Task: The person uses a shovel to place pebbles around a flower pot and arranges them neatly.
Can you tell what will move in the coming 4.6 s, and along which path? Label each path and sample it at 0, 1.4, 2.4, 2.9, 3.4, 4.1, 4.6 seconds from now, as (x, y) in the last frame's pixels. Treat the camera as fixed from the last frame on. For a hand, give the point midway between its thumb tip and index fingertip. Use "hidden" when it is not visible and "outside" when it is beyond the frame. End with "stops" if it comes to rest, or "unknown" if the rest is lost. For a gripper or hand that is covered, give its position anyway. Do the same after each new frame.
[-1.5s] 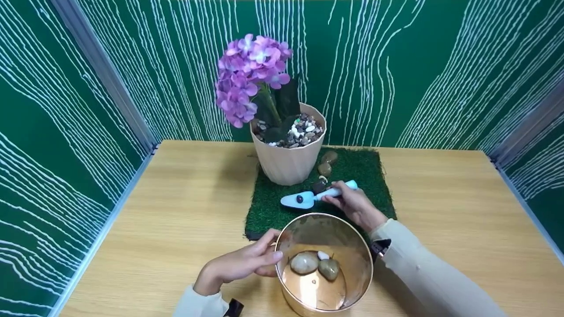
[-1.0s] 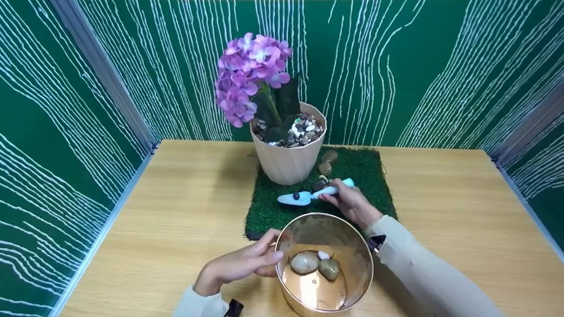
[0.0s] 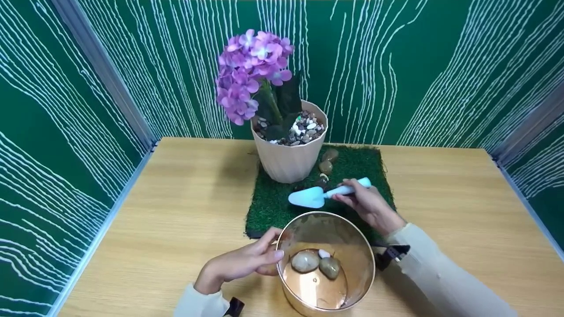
light blue shovel: (327, 194) (370, 205) (354, 244) (345, 254) (340, 261) (338, 272) (338, 273)
large olive-brown pebble: (330, 267) (330, 267) (330, 267) (330, 267) (330, 269) (335, 294) (329, 301)
right hand: (352, 182) (405, 186) (370, 239) (355, 260) (349, 270) (345, 276) (346, 272)

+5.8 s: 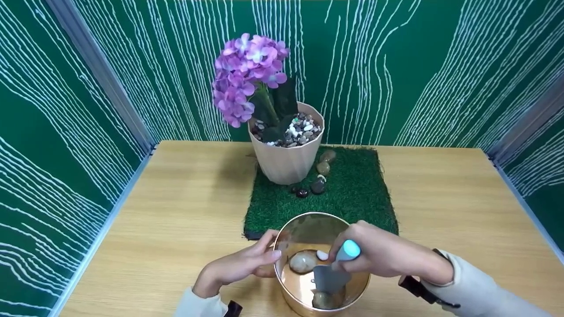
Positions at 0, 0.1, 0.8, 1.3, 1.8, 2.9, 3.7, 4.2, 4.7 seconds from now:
light blue shovel: (337, 267) (337, 269) (331, 276) (326, 277) (323, 279) (335, 263) (339, 258) (342, 244) (355, 217)
large olive-brown pebble: (324, 301) (325, 300) (315, 303) (312, 303) (314, 303) (309, 296) (307, 290) (309, 270) (319, 235)
right hand: (343, 264) (343, 266) (335, 273) (331, 276) (331, 278) (353, 240) (362, 232) (369, 219) (388, 195)

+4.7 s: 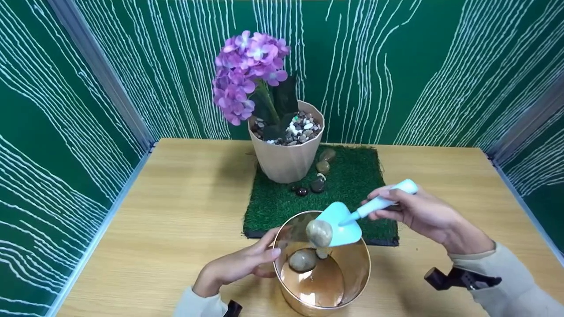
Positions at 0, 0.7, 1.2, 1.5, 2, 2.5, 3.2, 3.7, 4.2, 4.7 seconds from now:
light blue shovel: (355, 216) (362, 184) (342, 193) (331, 195) (318, 195) (316, 196) (315, 200) (338, 201) (367, 198) (373, 203)
large olive-brown pebble: (319, 232) (324, 190) (310, 198) (299, 199) (289, 198) (289, 194) stops
right hand: (388, 193) (391, 169) (368, 180) (357, 182) (343, 183) (339, 187) (337, 190) (364, 191) (400, 184) (407, 187)

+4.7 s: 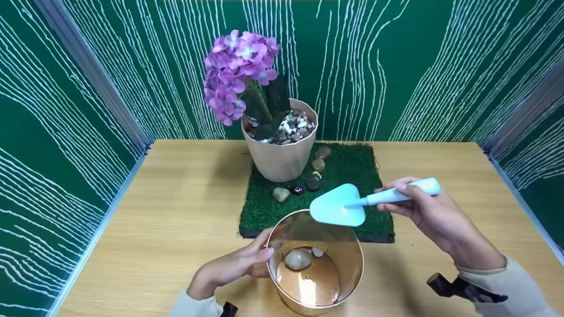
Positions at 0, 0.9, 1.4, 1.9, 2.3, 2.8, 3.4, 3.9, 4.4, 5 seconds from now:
light blue shovel: (367, 201) (329, 240) (319, 251) (321, 251) (320, 250) (317, 248) (326, 258) (328, 270) stops
small white pebble: (317, 252) (317, 252) hidden hidden hidden hidden (329, 277) (330, 296) (328, 298) (324, 302)
right hand: (400, 184) (336, 247) (324, 258) (325, 261) (325, 259) (323, 258) (330, 264) (337, 271) stops

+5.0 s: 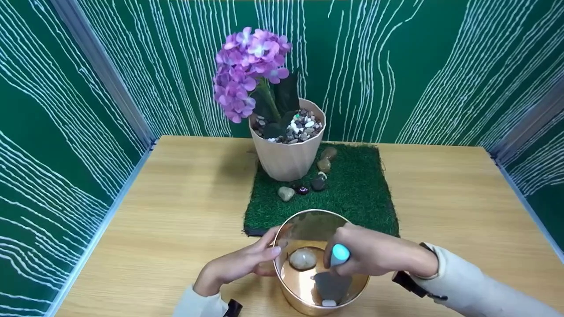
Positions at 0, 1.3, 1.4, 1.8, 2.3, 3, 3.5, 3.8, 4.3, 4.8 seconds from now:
light blue shovel: (335, 274) (334, 261) (335, 259) (338, 255) (350, 224) (370, 180) (352, 188) (344, 190) stops
small white pebble: (329, 303) (305, 301) (305, 298) (305, 293) (313, 249) (334, 186) (321, 193) (314, 194) stops
right hand: (340, 270) (349, 242) (352, 238) (361, 229) (377, 202) (400, 165) (378, 175) (368, 177) stops

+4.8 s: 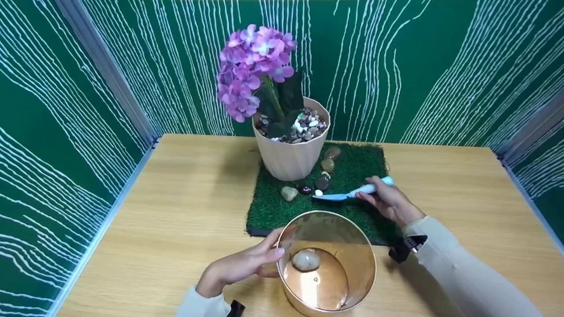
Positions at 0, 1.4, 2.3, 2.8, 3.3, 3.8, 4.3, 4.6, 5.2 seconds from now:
light blue shovel: (350, 195) (361, 214) (330, 241) (323, 243) (322, 253) (324, 264) (324, 267) (323, 268) (324, 273)
large gray-beige oval pebble: (306, 260) (306, 260) (306, 260) (306, 260) (306, 279) (311, 298) (311, 301) stops
right hand: (375, 181) (392, 195) (337, 239) (327, 248) (327, 251) (329, 262) (329, 266) stops

